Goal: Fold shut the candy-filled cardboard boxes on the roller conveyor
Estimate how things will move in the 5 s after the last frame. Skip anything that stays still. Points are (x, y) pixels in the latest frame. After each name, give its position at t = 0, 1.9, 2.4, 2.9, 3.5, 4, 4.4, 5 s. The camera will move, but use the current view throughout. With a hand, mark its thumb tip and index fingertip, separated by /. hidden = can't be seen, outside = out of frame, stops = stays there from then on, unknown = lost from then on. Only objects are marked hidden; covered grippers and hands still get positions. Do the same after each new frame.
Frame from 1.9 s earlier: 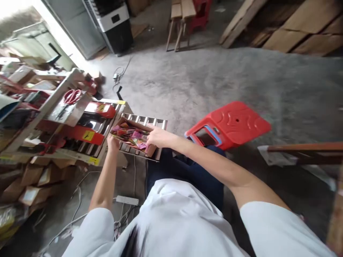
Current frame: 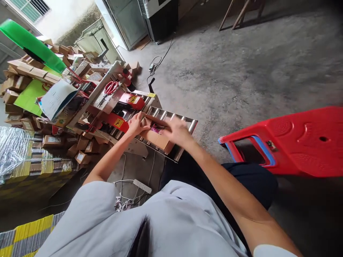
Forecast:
candy-filled cardboard box: hidden hidden (301, 204) (160, 128) (168, 130) (166, 132) (164, 130) (167, 129)
left hand: (149, 127)/(142, 113) (280, 192)/(271, 178) unknown

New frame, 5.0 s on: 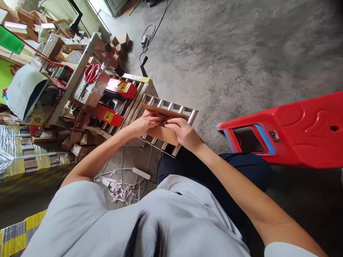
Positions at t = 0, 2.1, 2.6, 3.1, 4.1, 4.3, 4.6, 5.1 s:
left hand: (151, 127)/(164, 125) (248, 158)/(250, 145) unknown

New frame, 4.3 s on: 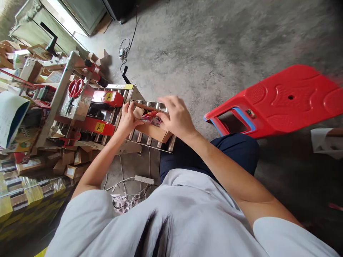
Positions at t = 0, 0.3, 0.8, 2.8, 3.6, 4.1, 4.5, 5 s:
candy-filled cardboard box: hidden hidden hidden hidden (153, 126) (157, 125) (160, 124) (159, 122)
left hand: (143, 122)/(134, 104) (141, 120)/(132, 106) (148, 128)/(153, 121) (321, 227)/(297, 212) (138, 119)/(145, 117) (137, 129)/(137, 123) (145, 135)/(147, 130) (148, 124)/(148, 117)
right hand: (157, 119)/(153, 110) (156, 144)/(153, 123) (157, 135)/(156, 119) unknown

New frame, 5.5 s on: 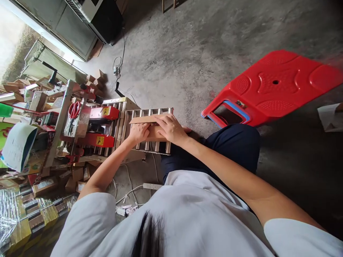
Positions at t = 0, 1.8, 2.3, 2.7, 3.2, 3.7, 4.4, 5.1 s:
candy-filled cardboard box: hidden hidden outside (155, 131) (136, 134) (149, 137) (147, 133) (152, 136)
left hand: (146, 130)/(150, 127) (201, 120)/(200, 101) (325, 157)/(341, 197) unknown

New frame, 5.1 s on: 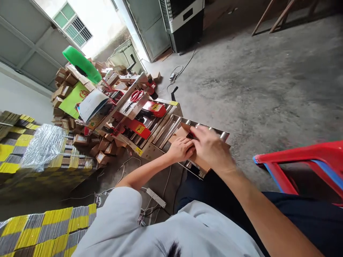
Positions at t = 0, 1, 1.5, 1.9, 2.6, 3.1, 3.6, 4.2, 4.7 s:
candy-filled cardboard box: (196, 148) (189, 138) hidden hidden hidden hidden hidden hidden hidden
left hand: (194, 150)/(194, 147) (210, 154)/(205, 135) unknown
right hand: (196, 139)/(192, 130) (229, 156)/(226, 145) outside unknown

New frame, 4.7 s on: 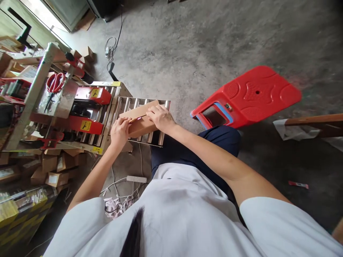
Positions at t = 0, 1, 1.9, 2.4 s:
left hand: (130, 124)/(132, 121) (146, 126)/(143, 117) (144, 131)/(140, 103) (145, 128)/(140, 105)
right hand: (150, 118)/(147, 118) (151, 119)/(146, 114) (149, 118)/(145, 115) (149, 122)/(148, 103)

